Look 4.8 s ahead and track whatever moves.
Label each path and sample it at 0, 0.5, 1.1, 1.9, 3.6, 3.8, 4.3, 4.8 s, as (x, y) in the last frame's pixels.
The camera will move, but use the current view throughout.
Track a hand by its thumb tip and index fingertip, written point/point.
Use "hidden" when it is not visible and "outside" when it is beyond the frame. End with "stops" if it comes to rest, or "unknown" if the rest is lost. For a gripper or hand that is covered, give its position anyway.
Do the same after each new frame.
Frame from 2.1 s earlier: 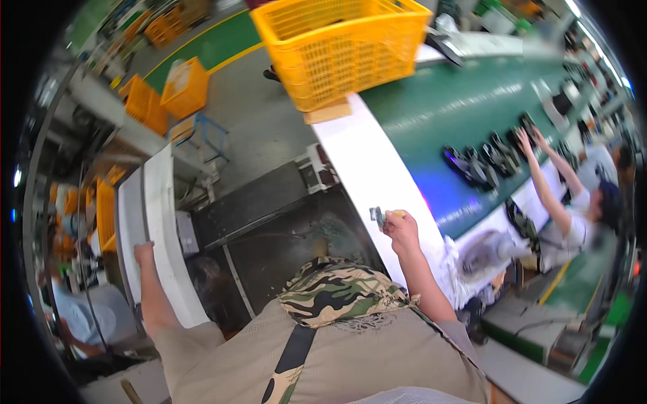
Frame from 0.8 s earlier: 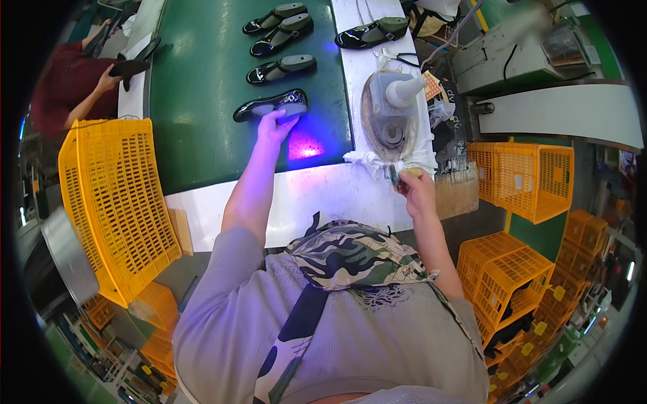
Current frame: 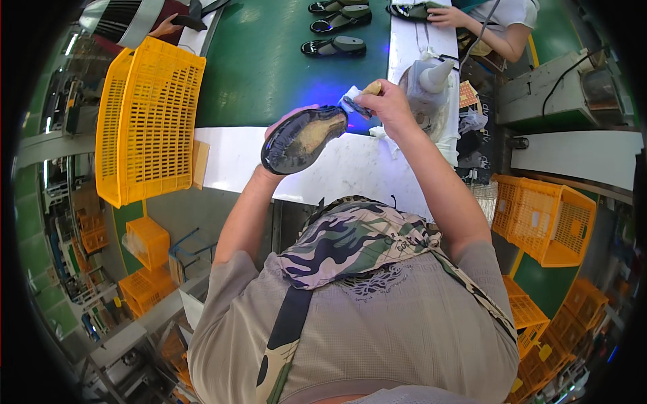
yellow-handled brush with white cloth tip: (361, 97) (334, 90) (305, 115) (329, 159) (275, 197) (297, 182) (386, 143) (433, 176)
black patent shoe on a last: (304, 138) (312, 157) (281, 202) (267, 238) (264, 372) hidden hidden hidden
black patent shoe on a last: (334, 47) (334, 47) (334, 47) (334, 47) (334, 47) (334, 47) (334, 47) (329, 71)
left hand: (322, 145)/(320, 111) (318, 171)/(315, 145) (304, 188)/(311, 166) (279, 197)/(279, 177) (257, 391)/(252, 392) (239, 363)/(238, 367) (273, 118)/(275, 127) (333, 59)/(334, 67)
right hand: (357, 98)/(365, 93) (332, 93)/(340, 86) (310, 118)/(317, 109) (332, 163)/(336, 153) (271, 201)/(274, 198) (294, 179)/(300, 175) (391, 138)/(395, 140) (437, 172)/(439, 170)

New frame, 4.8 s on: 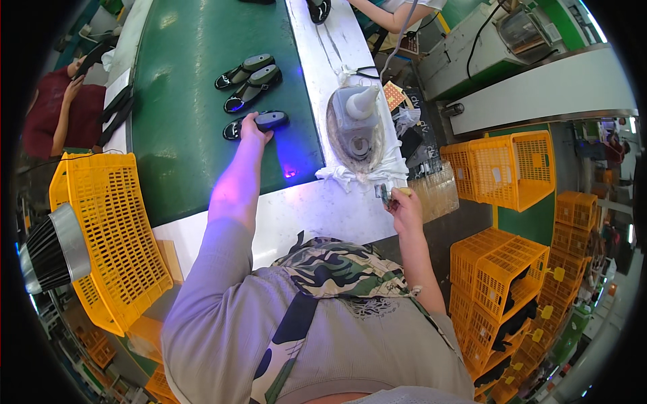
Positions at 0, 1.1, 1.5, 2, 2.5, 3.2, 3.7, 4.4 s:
yellow-handled brush with white cloth tip: (390, 194) (268, 205) (255, 221) (258, 278) (247, 311) (236, 345) (259, 270) (336, 178)
black patent shoe on a last: (256, 125) (273, 283) (291, 292) (280, 335) (249, 379) outside outside hidden
left hand: (255, 112)/(259, 117) (267, 242)/(251, 228) (297, 280)/(278, 254) (283, 303)/(273, 284) (247, 345)/(239, 332) (250, 384)/(238, 384) outside (222, 174)/(223, 179)
right hand: (393, 190)/(394, 186) (264, 199)/(268, 190) (258, 225)/(254, 211) (262, 279)/(260, 270) (251, 312)/(246, 306) (234, 345)/(234, 341) (256, 270)/(258, 265) (335, 175)/(340, 173)

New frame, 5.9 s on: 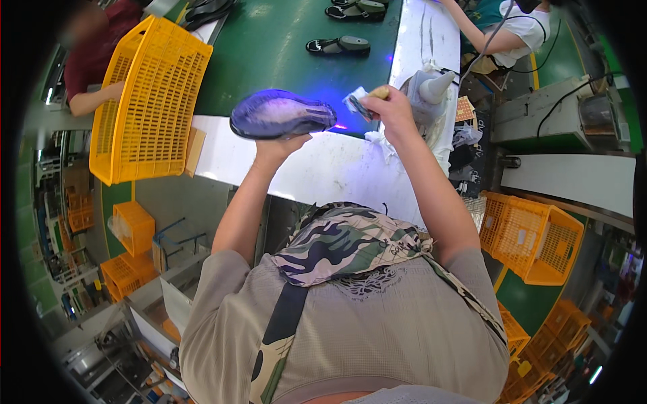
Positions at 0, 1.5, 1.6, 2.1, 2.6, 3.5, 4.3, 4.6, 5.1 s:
yellow-handled brush with white cloth tip: (365, 100) (262, 187) (258, 199) (239, 211) (220, 222) (276, 175) (426, 135) (418, 132) (415, 134)
black patent shoe on a last: (282, 114) (262, 215) (249, 220) (209, 246) (192, 264) (148, 359) hidden hidden hidden
black patent shoe on a last: (338, 46) (338, 46) (338, 46) (338, 46) (338, 46) (338, 46) (338, 46) (338, 46) (333, 68)
left hand: (307, 137)/(298, 111) (269, 233)/(272, 209) (255, 232)/(259, 208) (210, 252)/(208, 232) (209, 263)/(195, 258) (138, 359)/(140, 362) (283, 101)/(278, 107) (322, 54)/(322, 72) (328, 69)/(329, 71)
right hand: (364, 98)/(372, 98) (266, 187)/(268, 179) (263, 201)/(263, 192) (239, 213)/(241, 204) (218, 222)/(219, 217) (276, 171)/(280, 166) (427, 138)/(431, 135) (421, 136)/(421, 133) (417, 140)/(417, 137)

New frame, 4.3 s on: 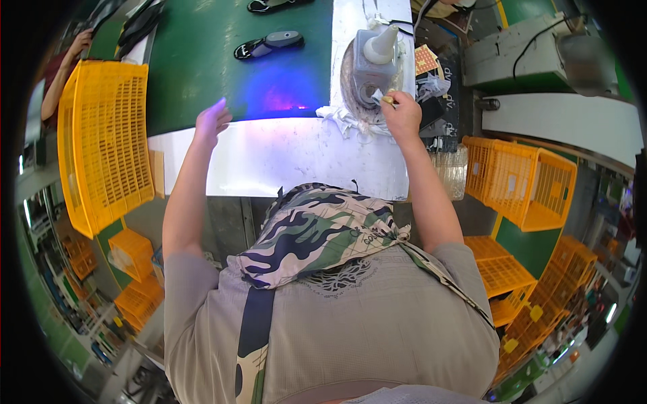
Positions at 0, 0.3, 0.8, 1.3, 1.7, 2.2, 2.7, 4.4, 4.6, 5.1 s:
yellow-handled brush with white cloth tip: (383, 98) (374, 96) (369, 100) (390, 105) (389, 104) (304, 88) (278, 126) (260, 180) (251, 188) (214, 224)
black patent shoe on a last: (269, 45) (269, 45) (268, 50) (251, 78) (245, 113) (244, 173) (248, 183) (217, 236) (207, 250) (174, 310)
left hand: (223, 100)/(222, 106) (254, 38)/(261, 54) (266, 50)/(269, 51) (247, 78)/(261, 65) (282, 122)/(268, 85) (260, 142)/(253, 125) (259, 160)/(252, 137) (216, 221)/(216, 205) (213, 232)/(210, 218) (194, 279)/(174, 274)
right hand: (385, 101)/(388, 97) (377, 100)/(376, 97) (373, 106)/(373, 103) (390, 103)/(396, 107) (391, 104)/(394, 104) (300, 92)/(310, 82) (277, 128)/(284, 114) (260, 182)/(260, 170) (251, 189)/(250, 177) (212, 222)/(211, 216)

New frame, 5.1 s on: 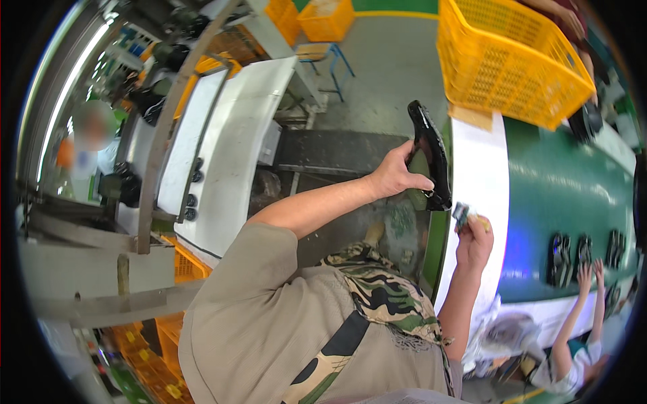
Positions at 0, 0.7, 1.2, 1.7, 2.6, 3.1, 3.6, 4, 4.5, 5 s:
yellow-handled brush with white cloth tip: (467, 217) (447, 205) (457, 222) (495, 299) (481, 343) (499, 340) (538, 319) (538, 306) (552, 310) (533, 296)
black patent shoe on a last: (555, 260) (555, 260) (555, 260) (555, 260) (544, 256) (540, 254) (532, 265) (522, 284) (513, 285) (495, 283)
left hand: (430, 182)/(433, 147) outside outside (445, 16)/outside (557, 265)/(541, 261) (534, 261)/(537, 260) (519, 283)/(542, 278) (522, 291)/(542, 287) (494, 288)/(509, 282) (482, 293)/(496, 283)
right hand: (472, 217)/(475, 216) (451, 204)/(454, 204) (462, 222)/(464, 224) (500, 297)/(497, 299) (483, 346)/(480, 348) (501, 343)/(498, 345) (540, 320)/(538, 323) (540, 306)/(540, 309) (552, 311)/(554, 312) (530, 299)/(534, 303)

